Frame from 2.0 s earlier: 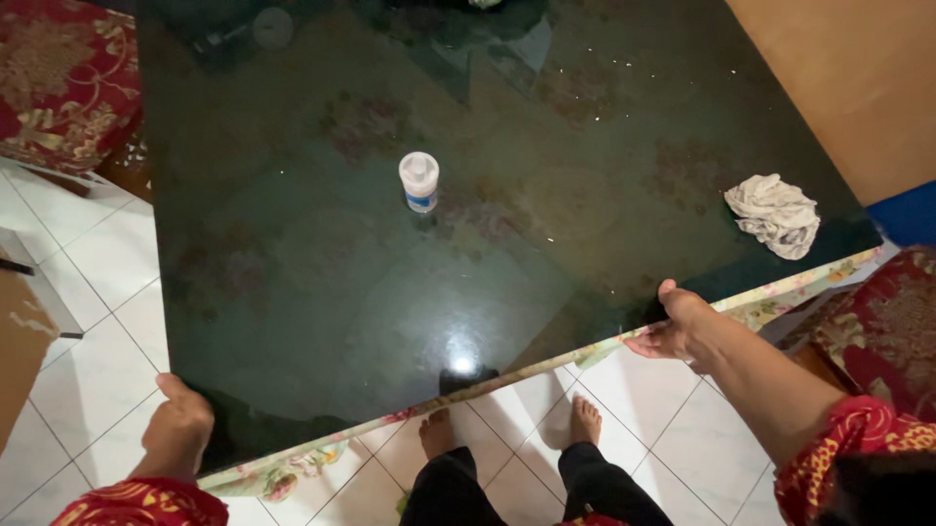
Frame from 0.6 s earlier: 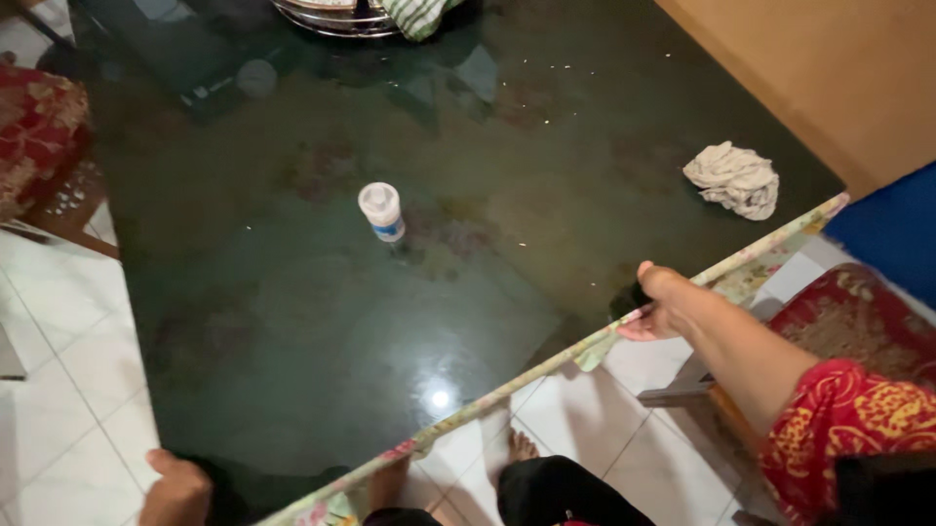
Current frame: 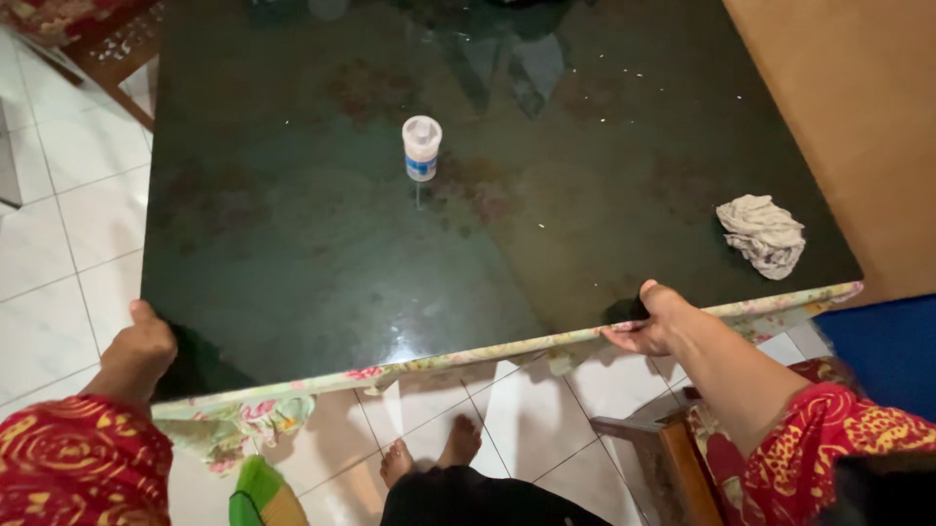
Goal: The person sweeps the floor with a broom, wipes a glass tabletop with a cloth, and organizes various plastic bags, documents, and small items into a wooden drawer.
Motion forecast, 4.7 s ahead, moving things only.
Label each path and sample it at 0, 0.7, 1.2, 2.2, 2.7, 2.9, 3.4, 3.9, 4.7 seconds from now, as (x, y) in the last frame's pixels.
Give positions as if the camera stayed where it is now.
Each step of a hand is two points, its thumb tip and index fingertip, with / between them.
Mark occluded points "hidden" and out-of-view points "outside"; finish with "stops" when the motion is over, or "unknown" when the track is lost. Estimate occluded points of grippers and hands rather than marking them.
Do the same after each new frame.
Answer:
dark glass-topped table: (475, 168) (491, 169) (499, 153) (492, 161) (501, 162) (497, 160) (497, 163) (507, 166) (521, 165)
left hand: (151, 310)/(132, 292) (165, 317)/(151, 305) (180, 323)/(166, 311) (196, 346)/(194, 357) (207, 347)/(202, 359) (216, 353)/(194, 339) (213, 352)/(205, 343) (231, 355)/(222, 354) (253, 362)/(245, 374)
right hand: (641, 282)/(622, 304) (646, 292)/(627, 302) (653, 294)/(637, 305) (681, 290)/(662, 307) (691, 284)/(668, 301) (690, 281)/(669, 301) (693, 290)/(674, 308) (707, 285)/(690, 306) (723, 281)/(701, 307)

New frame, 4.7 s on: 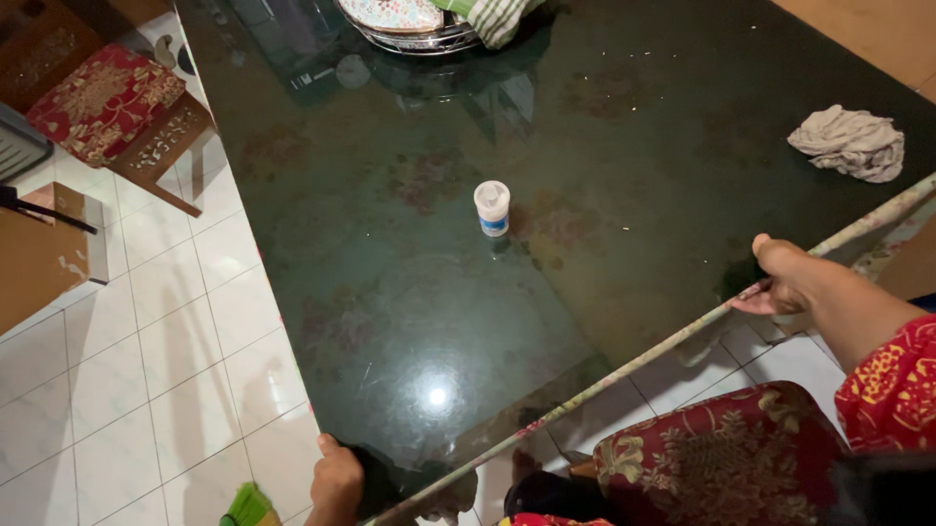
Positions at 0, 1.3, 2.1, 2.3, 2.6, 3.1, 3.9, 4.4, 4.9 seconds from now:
dark glass-topped table: (526, 190) (507, 214) stops
small plastic container with blue label: (493, 209) (493, 209) (493, 209) (493, 209) (493, 209) (484, 219) (466, 214) (463, 218) (467, 223)
crumpled beige wiping cloth: (850, 142) (850, 142) (850, 142) (850, 142) (850, 142) (841, 173) (724, 231) (674, 212) (801, 241)
left hand: (333, 434)/(329, 448) (291, 359)/(306, 365) (391, 325)/(388, 288) (441, 312)/(422, 260) (487, 277)/(450, 228) (507, 236)/(480, 217) (489, 229)/(452, 214) (486, 235)/(451, 216) (468, 274)/(431, 247)
right hand: (753, 239)/(741, 270) (616, 327)/(630, 331) (504, 316)/(519, 323) (572, 283)/(585, 289) (718, 231)/(743, 222) (839, 196)/(906, 150) (727, 241)/(748, 239) (692, 210)/(694, 198) (805, 256)/(835, 234)

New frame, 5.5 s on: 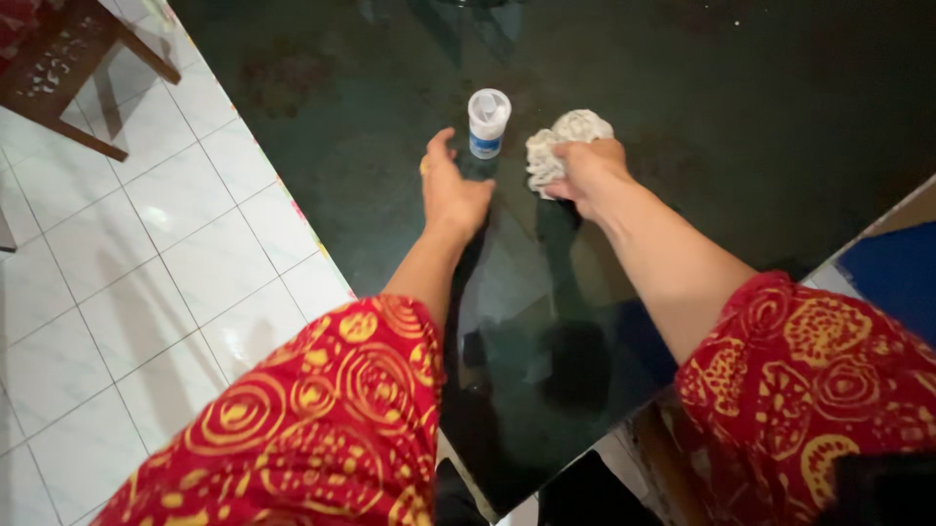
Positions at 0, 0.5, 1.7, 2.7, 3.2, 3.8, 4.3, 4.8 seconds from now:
small plastic container with blue label: (488, 124) (461, 107) (545, 138) stops
crumpled beige wiping cloth: (565, 148) (516, 125) (598, 146) stops
light green floral tablecloth: (304, 222) hidden (785, 358) (862, 379) (899, 366) (771, 287) (817, 278) (761, 341)
left hand: (489, 182)/(447, 129) (482, 139)/(440, 89) (766, 411)/(770, 403) (712, 455)/(763, 407) (690, 397)/(709, 381) (627, 332)/(621, 311) (634, 408)/(649, 392) (541, 258)/(533, 241)
right hand: (558, 146)/(560, 142) (524, 113)/(512, 120) (733, 330)/(703, 329) (868, 354)/(822, 333) outside (872, 150)/(868, 131) (685, 326)/(708, 300) (619, 161)/(637, 137)

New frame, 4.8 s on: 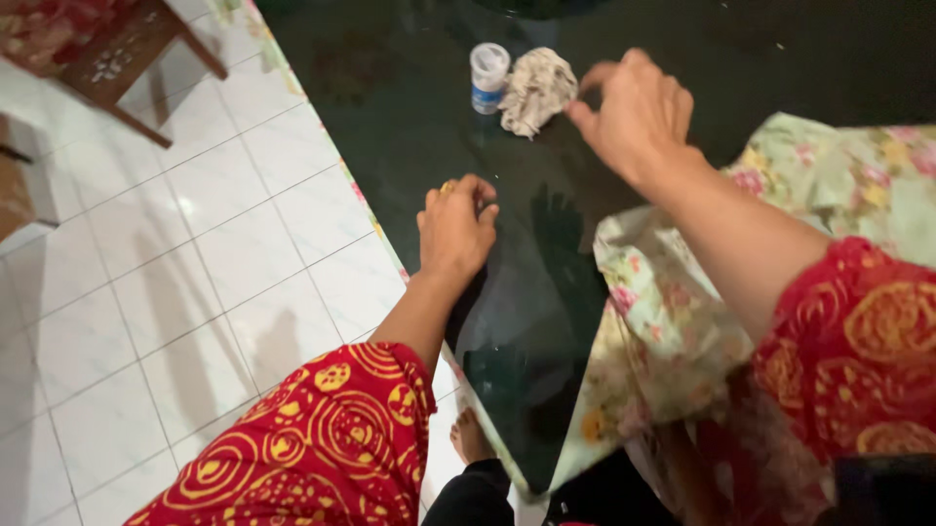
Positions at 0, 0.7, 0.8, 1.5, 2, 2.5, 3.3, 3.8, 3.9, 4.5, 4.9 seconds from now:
small plastic container with blue label: (488, 77) (433, 96) (432, 94) (414, 49) stops
crumpled beige wiping cloth: (538, 91) (504, 129) (521, 118) outside outside outside outside outside outside outside outside
light green floral tablecloth: (702, 292) (702, 292) (702, 292) (777, 146) (779, 134) (768, 138) (781, 125) (778, 154) (773, 165) (766, 151) (802, 238)
left hand: (494, 213)/(488, 196) (470, 108)/(430, 46) (470, 103)/(430, 46) (738, 126)/(749, 92) (737, 114)/(747, 68) (743, 114)/(761, 62) (743, 108)/(766, 65) (748, 123)/(781, 112) (745, 132)/(777, 114) (757, 140)/(756, 88) (836, 246)/(869, 244)
right hand: (567, 120)/(586, 100) (503, 173)/(501, 127) (520, 158)/(523, 123) outside outside outside outside outside outside (733, 21)/outside outside

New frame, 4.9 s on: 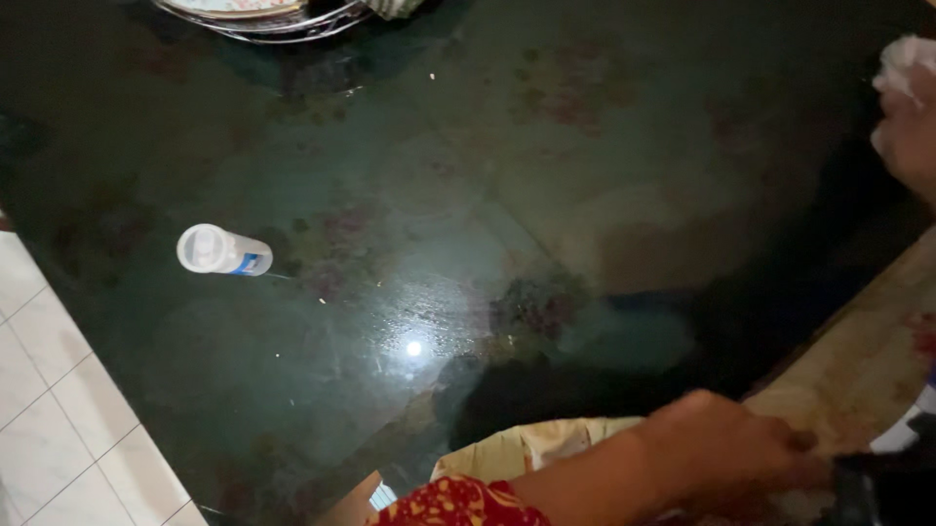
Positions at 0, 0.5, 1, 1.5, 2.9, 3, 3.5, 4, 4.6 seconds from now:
small plastic container with blue label: (224, 251) (224, 251) (224, 251) (224, 251) (229, 320) (241, 314) (285, 305) stops
crumpled beige wiping cloth: (907, 70) (579, 184) (839, 129) hidden (665, 153) (617, 165) (332, 395) (376, 517) outside
light green floral tablecloth: (731, 409) (567, 432) (642, 365) (664, 333) (530, 512) stops
left hand: (764, 477)/(805, 466) (674, 486)/(718, 467) (597, 366)/(609, 335) (599, 320)/(620, 309) (274, 323)/(160, 321) (276, 321)/(203, 299) (261, 351)/(198, 325) (256, 484)/(225, 459) outside
right hand: (863, 113)/(880, 95) (569, 217)/(568, 192) (776, 148)/(800, 137) outside (670, 165)/(662, 155) (633, 160)/(623, 149) (321, 435)/(314, 398) outside outside

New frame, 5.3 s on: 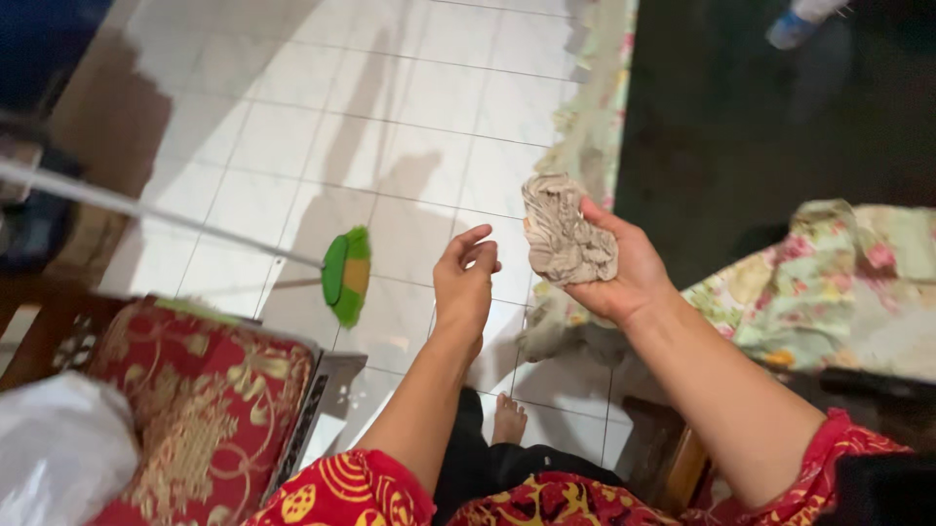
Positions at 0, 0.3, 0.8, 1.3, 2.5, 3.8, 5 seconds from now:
crumpled beige wiping cloth: (566, 231) (415, 268) (149, 509) outside outside outside (457, 371)
white plastic bag: (61, 453) (61, 453) (61, 453) (61, 453) outside (72, 478) (72, 478)
left hand: (491, 248)/(487, 229) (358, 300)/(363, 279) outside/(106, 498) outside outside outside (419, 460)/(409, 383)
right hand: (586, 201)/(554, 195) (426, 229)/(388, 233) (134, 462)/(91, 497) outside outside outside (497, 321)/(469, 317)

